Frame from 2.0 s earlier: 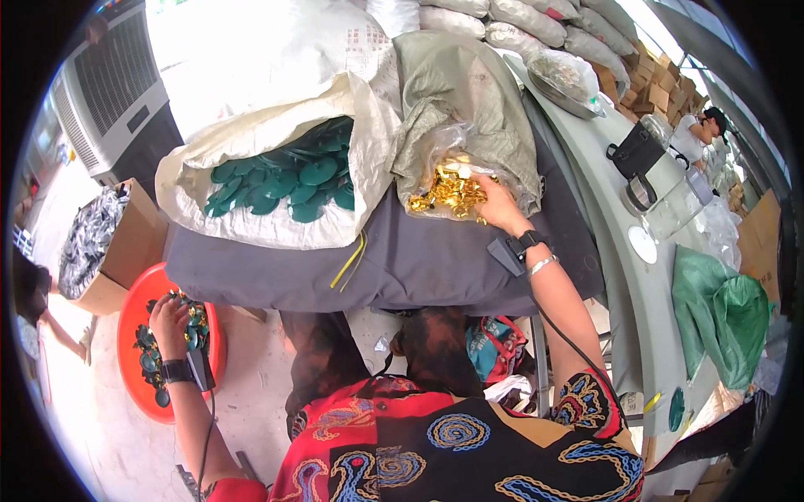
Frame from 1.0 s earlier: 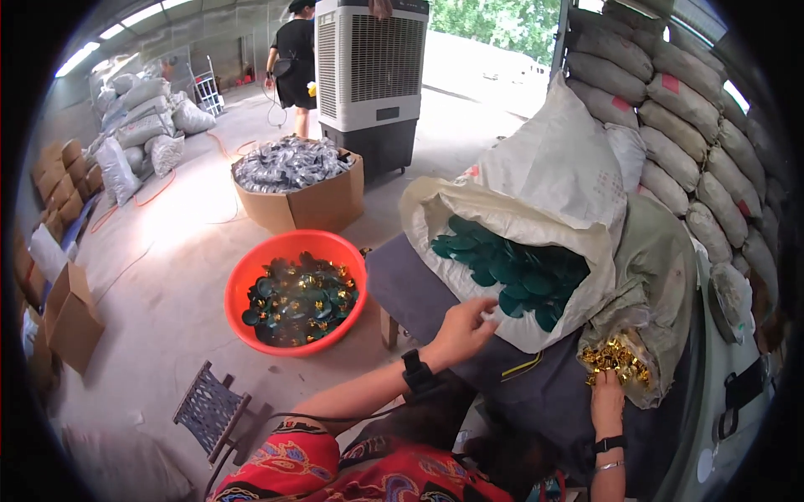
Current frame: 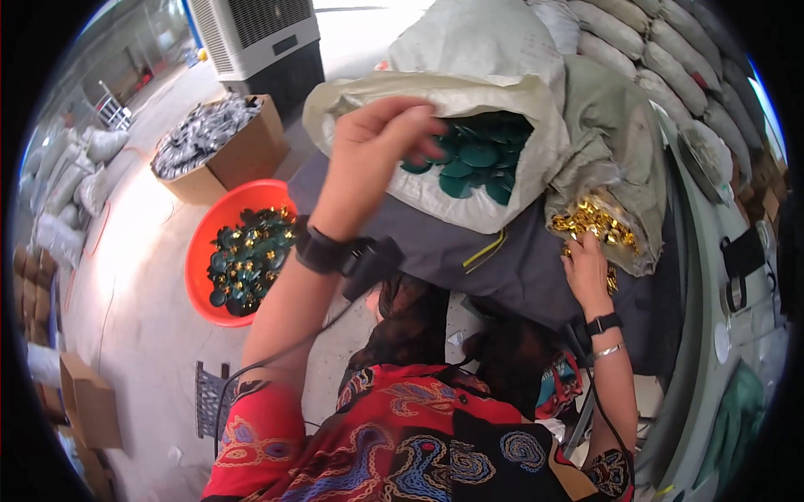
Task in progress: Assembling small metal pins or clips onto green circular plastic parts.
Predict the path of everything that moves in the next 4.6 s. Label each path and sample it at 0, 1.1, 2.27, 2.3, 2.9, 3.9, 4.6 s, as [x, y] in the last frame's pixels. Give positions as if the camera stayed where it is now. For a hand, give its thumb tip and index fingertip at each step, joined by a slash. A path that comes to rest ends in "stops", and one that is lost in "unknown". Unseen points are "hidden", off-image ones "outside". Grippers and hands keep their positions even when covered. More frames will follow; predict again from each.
green plastic disc: hidden hidden hidden hidden hidden [438, 219] [516, 270]
left hand: [421, 112]/[437, 110] [449, 173]/[442, 155] [446, 162]/[431, 146] [446, 161]/[431, 146] [446, 165]/[428, 154] [439, 226]/[429, 220] [515, 286]/[517, 288]
right hand: [567, 259]/[573, 245] [541, 262]/[544, 256] [538, 259]/[545, 256] [538, 258]/[545, 255] [538, 259]/[545, 254] [546, 272]/[550, 269] [529, 296]/[536, 274]

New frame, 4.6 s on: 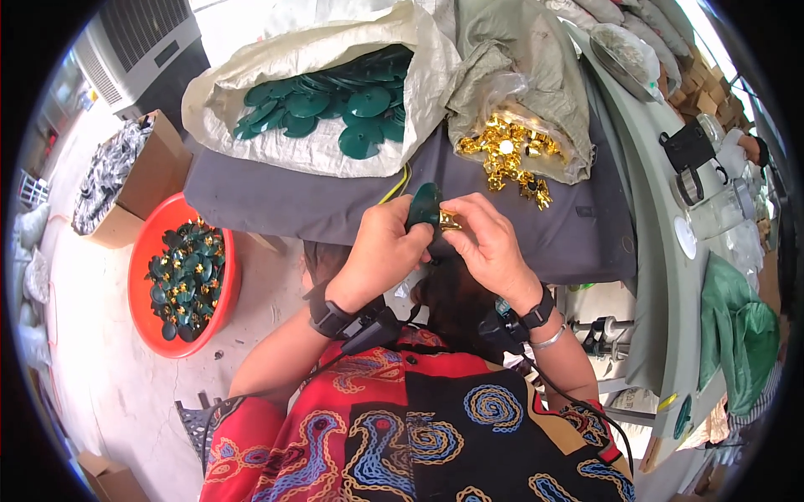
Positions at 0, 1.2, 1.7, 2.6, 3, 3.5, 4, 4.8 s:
green plastic disc: [359, 141] [359, 141] [361, 139] [344, 151] [395, 168] [445, 217] [443, 224] [388, 217]
gold clip: hidden hidden hidden hidden [457, 208] [472, 228] [467, 232] [404, 226]
left hand: [427, 226]/[431, 227] [160, 244]/[145, 237] [357, 144]/[341, 137] [332, 154]/[333, 152] [378, 173]/[384, 163] [448, 234]/[451, 228] [445, 242]/[448, 237] [384, 233]/[394, 228]
right hand: [446, 232]/[446, 207] [485, 198]/[489, 180] [489, 195]/[494, 189] [479, 200]/[480, 196] [457, 212]/[451, 198] [464, 240]/[469, 216] [459, 245]/[463, 221] [416, 248]/[418, 200]

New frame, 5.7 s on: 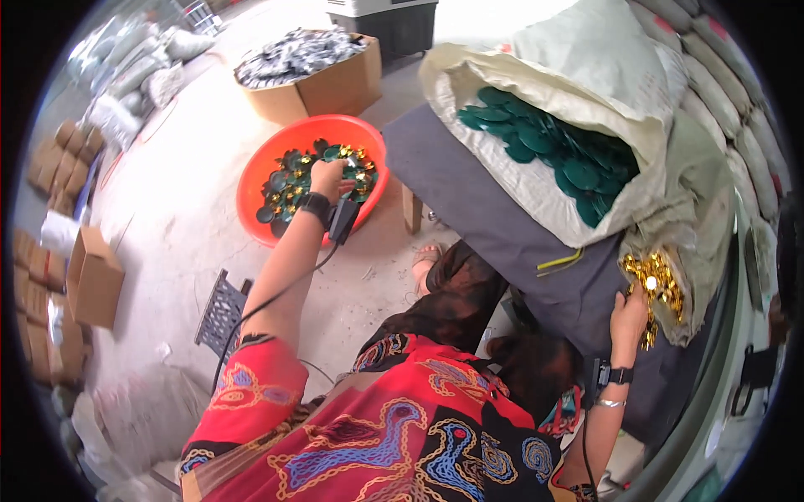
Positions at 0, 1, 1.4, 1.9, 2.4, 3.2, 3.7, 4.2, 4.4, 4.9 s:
green plastic disc: hidden [544, 155] [541, 190] [556, 228] [566, 286] [578, 303] [582, 305] [572, 302] [561, 294] [549, 274]
gold clip: hidden hidden [617, 291] [608, 296] [614, 301] [591, 320] [583, 315] [575, 311] [572, 310] [555, 292]
left hand: [344, 163]/[345, 164] [535, 175]/[522, 159] [540, 205]/[533, 186] [557, 218]/[552, 229] [565, 289]/[567, 286] [572, 313]/[577, 310] [558, 324]/[583, 310] [547, 320]/[578, 301] [547, 311]/[567, 300] [542, 286]/[543, 280]
right hand: [619, 296]/[634, 286] [608, 297]/[617, 295] [614, 291]/[623, 294] [606, 296]/[610, 289] [612, 305]/[615, 295] [581, 324]/[593, 306] [583, 314]/[571, 312] [577, 307]/[561, 311] [567, 304]/[562, 304] [567, 304]/[580, 291]

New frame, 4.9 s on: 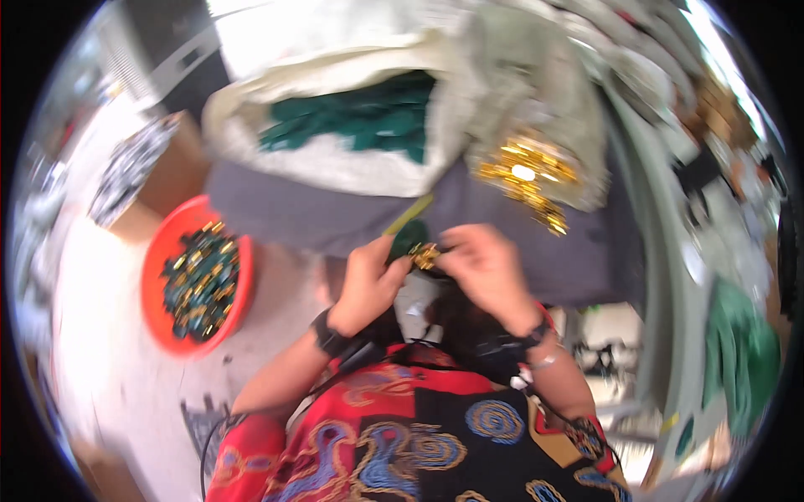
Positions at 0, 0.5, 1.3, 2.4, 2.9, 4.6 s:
green plastic disc: hidden hidden hidden hidden [331, 163] [446, 247]
left hand: [407, 259]/[408, 252] [221, 219]/[215, 213] [328, 109]/[313, 100] [377, 159]/[359, 155] [331, 169]/[314, 155] [444, 263]/[452, 263]
right hand: [444, 260]/[451, 239] [541, 218]/[549, 208] [511, 240]/[520, 232] [531, 239]/[530, 224] [507, 244]/[507, 244] [469, 272]/[466, 250]

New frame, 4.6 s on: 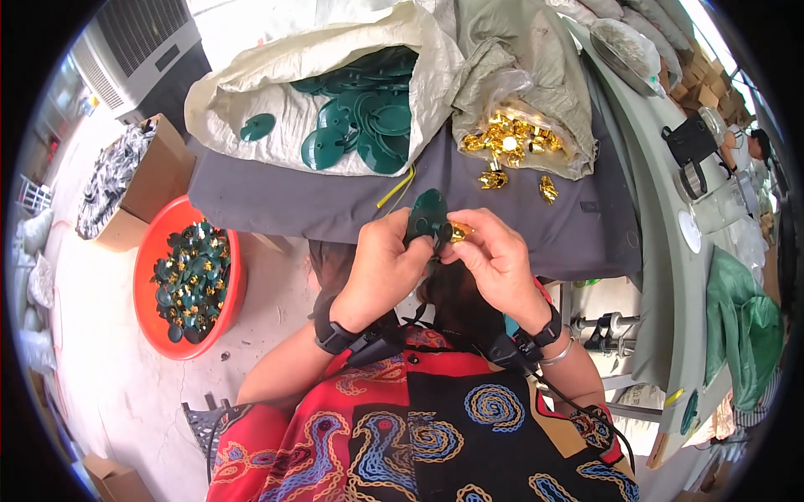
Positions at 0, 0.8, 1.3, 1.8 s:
gold clip: [459, 232] [422, 231] hidden hidden
left hand: [426, 238]/[435, 237] [408, 251]/[414, 232] [186, 223]/[178, 230] [335, 149]/[318, 145]
right hand: [454, 245]/[449, 221] [427, 224]/[419, 233] [502, 192]/[507, 173] [508, 181]/[510, 175]

